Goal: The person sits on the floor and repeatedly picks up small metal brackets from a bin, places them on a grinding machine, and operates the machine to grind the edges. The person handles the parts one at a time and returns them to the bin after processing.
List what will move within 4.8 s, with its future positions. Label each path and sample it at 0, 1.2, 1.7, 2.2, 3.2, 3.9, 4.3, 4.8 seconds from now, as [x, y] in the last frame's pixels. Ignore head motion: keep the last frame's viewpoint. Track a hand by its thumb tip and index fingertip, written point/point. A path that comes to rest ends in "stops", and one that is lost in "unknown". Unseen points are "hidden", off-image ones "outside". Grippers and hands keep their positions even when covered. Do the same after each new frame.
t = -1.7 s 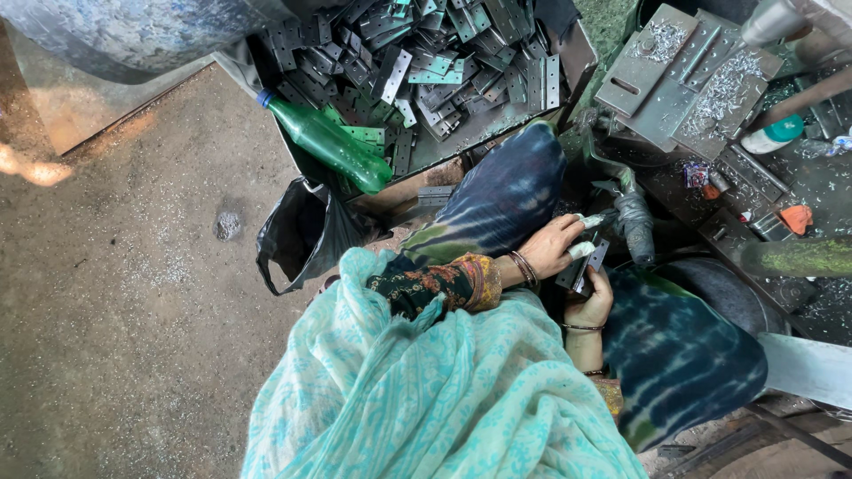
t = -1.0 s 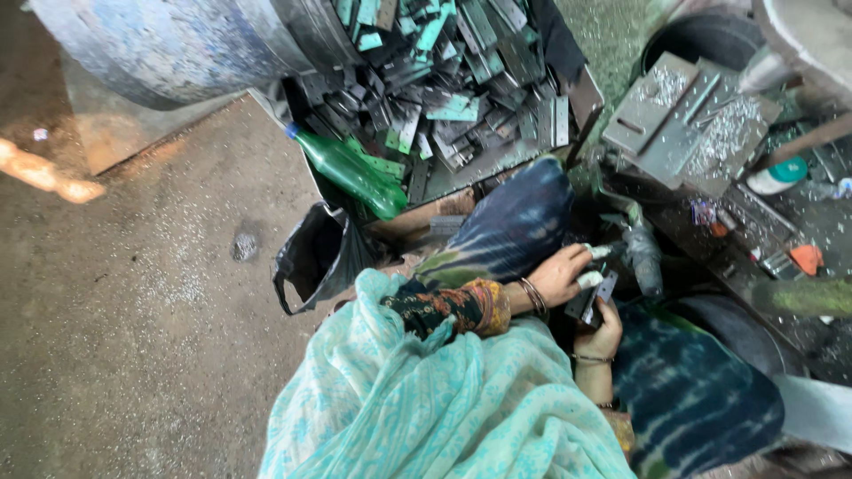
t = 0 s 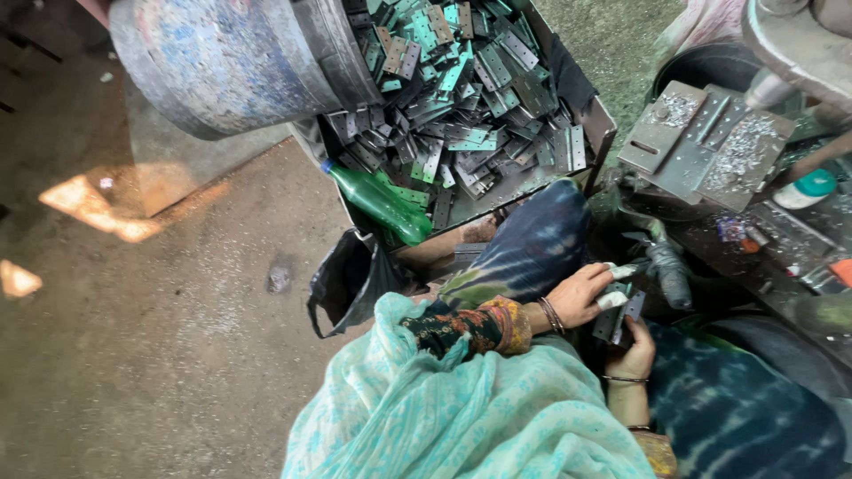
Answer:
steel hinge with holes: [619, 314] [617, 315] [616, 324] [616, 326] [619, 330] [649, 328] [695, 299] [706, 191]
left hand: [615, 301]/[619, 271] [614, 315]/[618, 291] [617, 315]/[621, 290] [625, 313]/[626, 289] [626, 289]/[631, 258] [706, 127]/[711, 83] [695, 104]/[693, 72] [689, 132]/[693, 101]
right hand: [633, 317]/[626, 303] [628, 321]/[620, 305] [633, 325]/[624, 310] [634, 322]/[624, 309] [636, 336]/[630, 324] [666, 345]/[656, 320] [713, 322]/[705, 292] [712, 210]/[703, 198]

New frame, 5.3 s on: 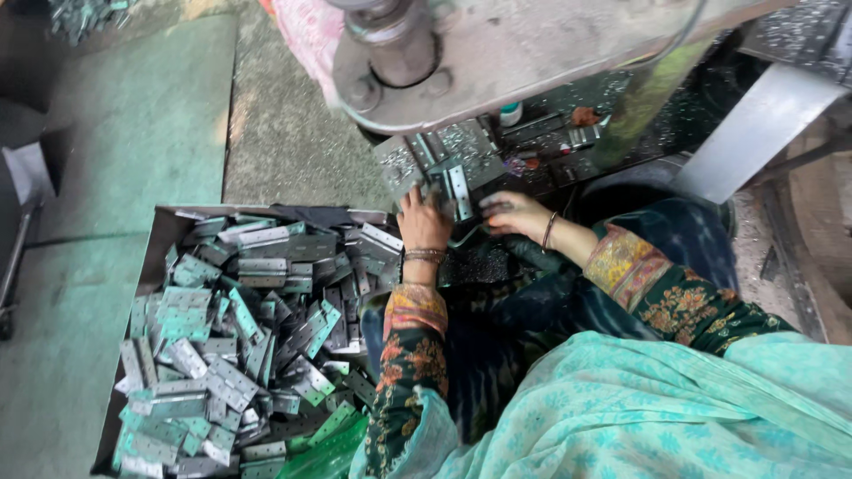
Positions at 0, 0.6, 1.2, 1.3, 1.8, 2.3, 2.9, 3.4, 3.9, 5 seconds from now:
steel hinge with holes: [451, 193] [440, 177] [447, 180] [450, 184] [449, 182] [451, 181] [442, 160] [441, 153] stops
bent machine lever with wrapped grip: [527, 250] [517, 234] [519, 240] [520, 246] [527, 254] [543, 273] [537, 269] [535, 264] stops
left hand: [450, 205]/[433, 188] [457, 203]/[434, 192] [451, 213]/[438, 193] [459, 213]/[444, 194] [464, 203]/[452, 192] [463, 205]/[455, 198] [449, 188]/[444, 179] [449, 185]/[439, 169] [452, 178]/[439, 166] [451, 177]/[438, 164]
right hand: [492, 222]/[481, 205] [517, 255]/[504, 223] [519, 259]/[517, 234] [520, 265]/[523, 237] [526, 273]/[529, 232] [531, 284]/[536, 251] [534, 285]/[540, 250] [530, 282]/[538, 252] stops

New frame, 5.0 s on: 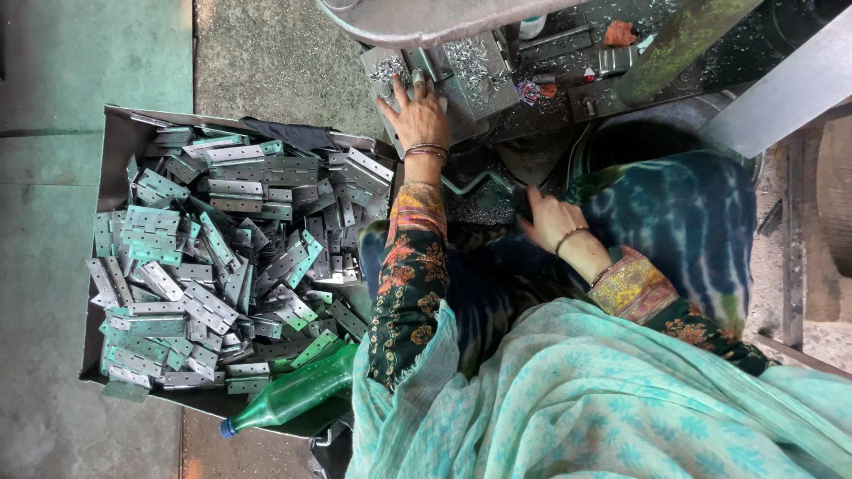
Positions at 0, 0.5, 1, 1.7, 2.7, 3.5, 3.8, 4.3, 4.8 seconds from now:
steel hinge with holes: [427, 65] [427, 61] [448, 112] [492, 113] [450, 94] [450, 91] [447, 84] [441, 72] [437, 65]
left hand: [441, 98]/[426, 80] [440, 99]/[428, 79] [454, 147]/[445, 130] [454, 124]/[452, 115] [457, 126]/[444, 112] [455, 127]/[443, 104] [454, 118]/[444, 101] stops
right hand: [521, 220]/[534, 189] [522, 220]/[535, 191] [518, 208]/[533, 181] [506, 138]/[514, 112] [526, 222]/[528, 178] [526, 224]/[534, 184] [532, 224]/[540, 183] [532, 225]/[537, 183] [528, 218]/[537, 179]

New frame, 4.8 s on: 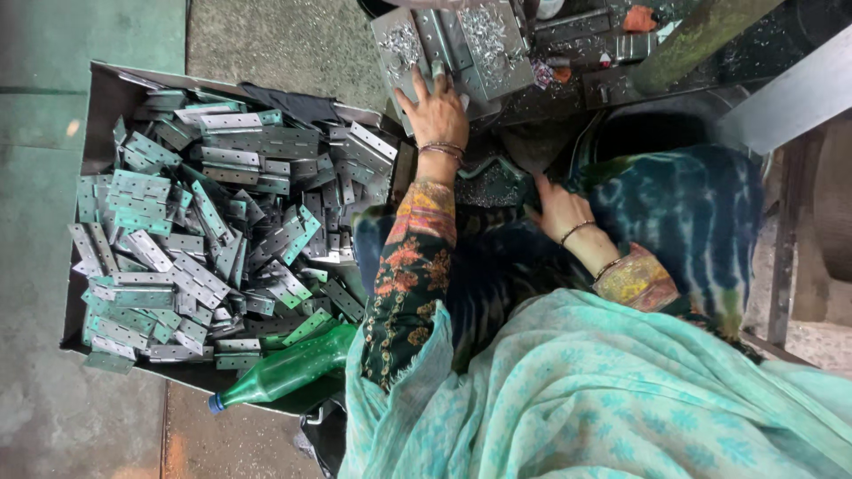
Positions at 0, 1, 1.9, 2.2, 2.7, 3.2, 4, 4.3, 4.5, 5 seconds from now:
steel hinge with holes: hidden hidden [284, 198] [345, 115] [454, 88] [447, 68] [452, 65] [454, 65] [451, 59] [447, 54]
bent machine lever with wrapped grip: [534, 196] [511, 187] [504, 191] [510, 188] [525, 189] [531, 199] [534, 203] [531, 194] [534, 201] [535, 205]
left hand: [458, 93]/[446, 76] [393, 118]/[383, 114] [284, 200]/[280, 192] [354, 125]/[330, 106] [465, 117]/[456, 93] [463, 110]/[458, 92] [458, 94]/[445, 80] [457, 97]/[446, 85] [455, 96]/[448, 84] [445, 88]/[440, 71]
right hand: [527, 207]/[538, 168] [510, 203]/[517, 165] [504, 207]/[512, 170] [510, 206]/[520, 171] [523, 208]/[531, 165] [526, 217]/[535, 176] stops

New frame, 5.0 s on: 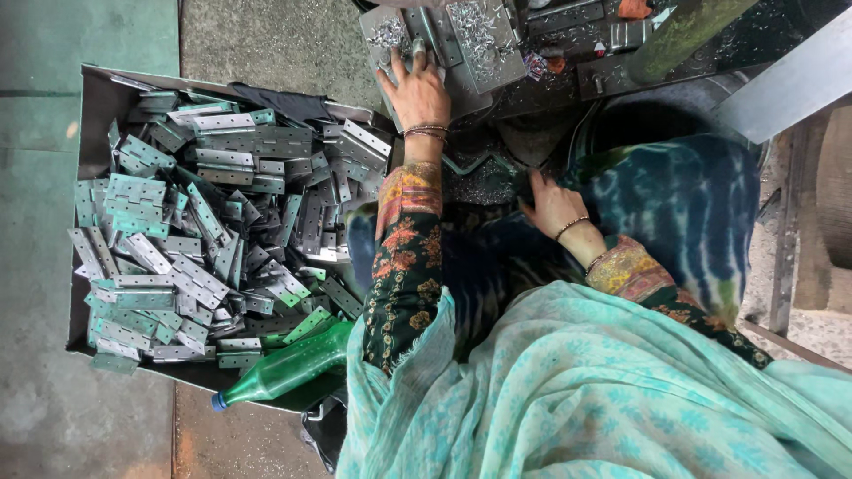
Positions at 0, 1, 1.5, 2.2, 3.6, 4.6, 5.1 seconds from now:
steel hinge with holes: [434, 37] [434, 35] [434, 30] [435, 19] [498, 71] [439, 67] [433, 53]
left hand: [434, 72]/[428, 56] [444, 85]/[434, 79] [445, 81]/[433, 62] [444, 70]/[433, 49] [460, 83]/[458, 76] [447, 100]/[440, 97] [436, 90]/[433, 80]
right hand: [521, 202]/[533, 163] [521, 195]/[535, 161] [521, 195]/[535, 161] [523, 199]/[537, 167] [516, 95]/[524, 74] [521, 210]/[523, 161] [520, 205]/[526, 162]

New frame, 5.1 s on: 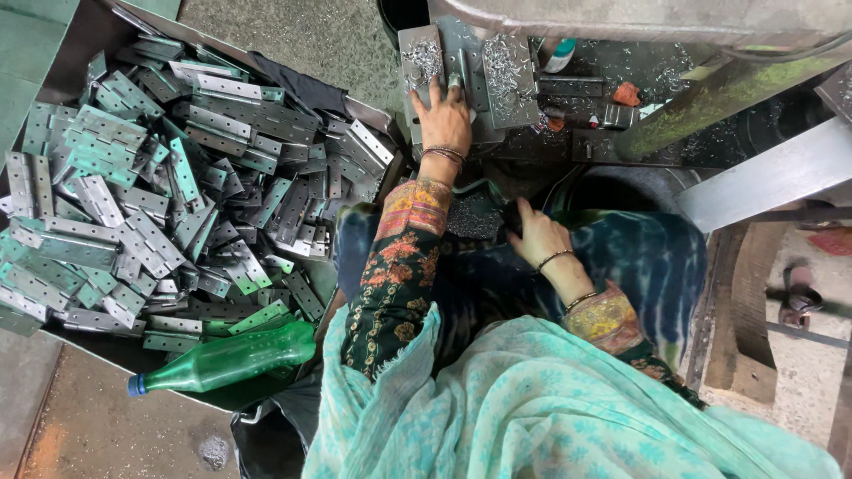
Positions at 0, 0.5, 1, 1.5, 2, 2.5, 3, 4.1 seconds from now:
steel hinge with holes: [466, 80] [466, 65] [465, 48] [462, 47] [455, 53] stops
steel hinge with holes: hidden hidden hidden hidden hidden hidden [310, 184] [467, 101]
left hand: [461, 113]/[459, 103] [457, 97]/[455, 86] [465, 106]/[458, 89] [468, 103]/[457, 85] [329, 180]/[319, 162] [308, 184]/[304, 171] [307, 193]/[304, 172] [467, 144]/[478, 121]
right hand: [510, 236]/[523, 199] [510, 236]/[526, 200] [510, 231]/[526, 198] [505, 232]/[522, 201] [496, 226]/[508, 192] [497, 227]/[510, 190] [505, 221]/[519, 183] [509, 223]/[523, 186]

